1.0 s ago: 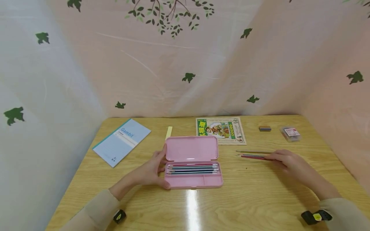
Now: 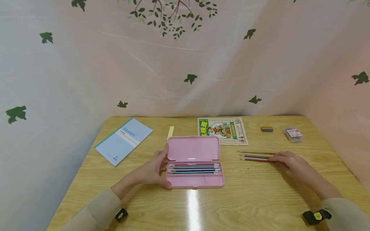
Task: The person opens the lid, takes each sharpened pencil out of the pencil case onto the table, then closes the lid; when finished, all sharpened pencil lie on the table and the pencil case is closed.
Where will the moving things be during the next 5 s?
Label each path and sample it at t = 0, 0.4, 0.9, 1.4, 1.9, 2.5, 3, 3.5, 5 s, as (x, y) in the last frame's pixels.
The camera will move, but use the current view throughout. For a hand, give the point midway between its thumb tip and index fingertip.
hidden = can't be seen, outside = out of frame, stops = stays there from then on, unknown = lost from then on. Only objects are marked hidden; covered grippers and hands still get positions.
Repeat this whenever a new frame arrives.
right hand: (274, 163) (273, 162) (272, 163) (270, 162) (254, 159) (230, 164) (216, 167) (202, 168) (199, 169)

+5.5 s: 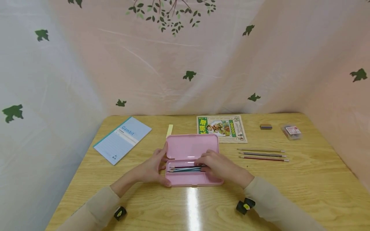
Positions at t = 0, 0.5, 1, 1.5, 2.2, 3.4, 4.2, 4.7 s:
teal pencil: hidden hidden hidden hidden (193, 168) (202, 158) (250, 153) (263, 162)
right hand: (198, 167) (199, 167) (198, 167) (198, 166) (198, 166) (212, 162) (254, 156) (269, 164)

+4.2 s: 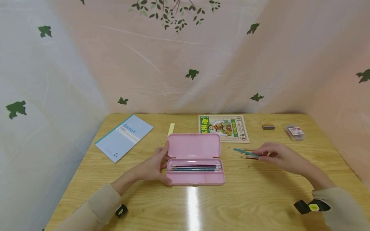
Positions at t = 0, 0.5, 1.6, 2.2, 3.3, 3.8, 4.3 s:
teal pencil: (252, 153) (265, 163) (266, 163) stops
right hand: (257, 157) (271, 165) (273, 165) (274, 165) (223, 161) (202, 166) (199, 167)

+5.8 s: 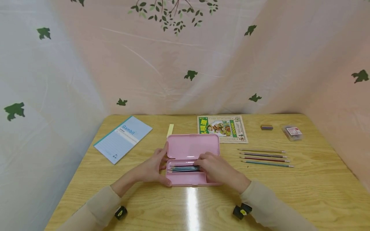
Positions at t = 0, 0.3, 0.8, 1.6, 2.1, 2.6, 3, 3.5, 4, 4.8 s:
teal pencil: (194, 169) (194, 168) (194, 167) (194, 167) (194, 163) (197, 163) (205, 160) (234, 160) (261, 163) (267, 169)
right hand: (198, 167) (198, 166) (197, 164) (197, 164) (198, 164) (202, 164) (212, 162) (242, 162) (269, 165) (271, 171)

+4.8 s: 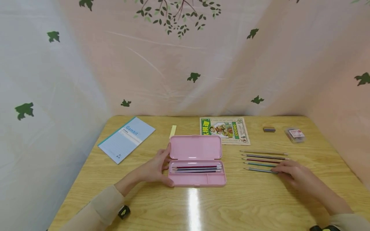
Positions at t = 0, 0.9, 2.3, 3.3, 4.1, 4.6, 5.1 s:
right hand: (273, 172) (276, 172) (242, 162) (204, 167) stops

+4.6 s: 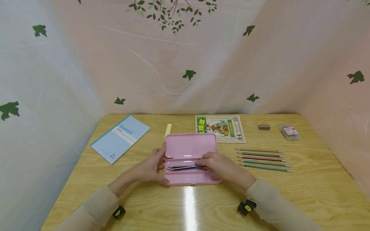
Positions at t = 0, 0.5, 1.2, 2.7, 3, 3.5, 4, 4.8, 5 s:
dark blue striped pencil: (191, 167) (192, 167) (195, 165) (244, 153) (253, 161) (260, 171) (266, 172) stops
right hand: (200, 166) (200, 166) (203, 164) (253, 157) (262, 164) (269, 175) (272, 174) (274, 173) (275, 172)

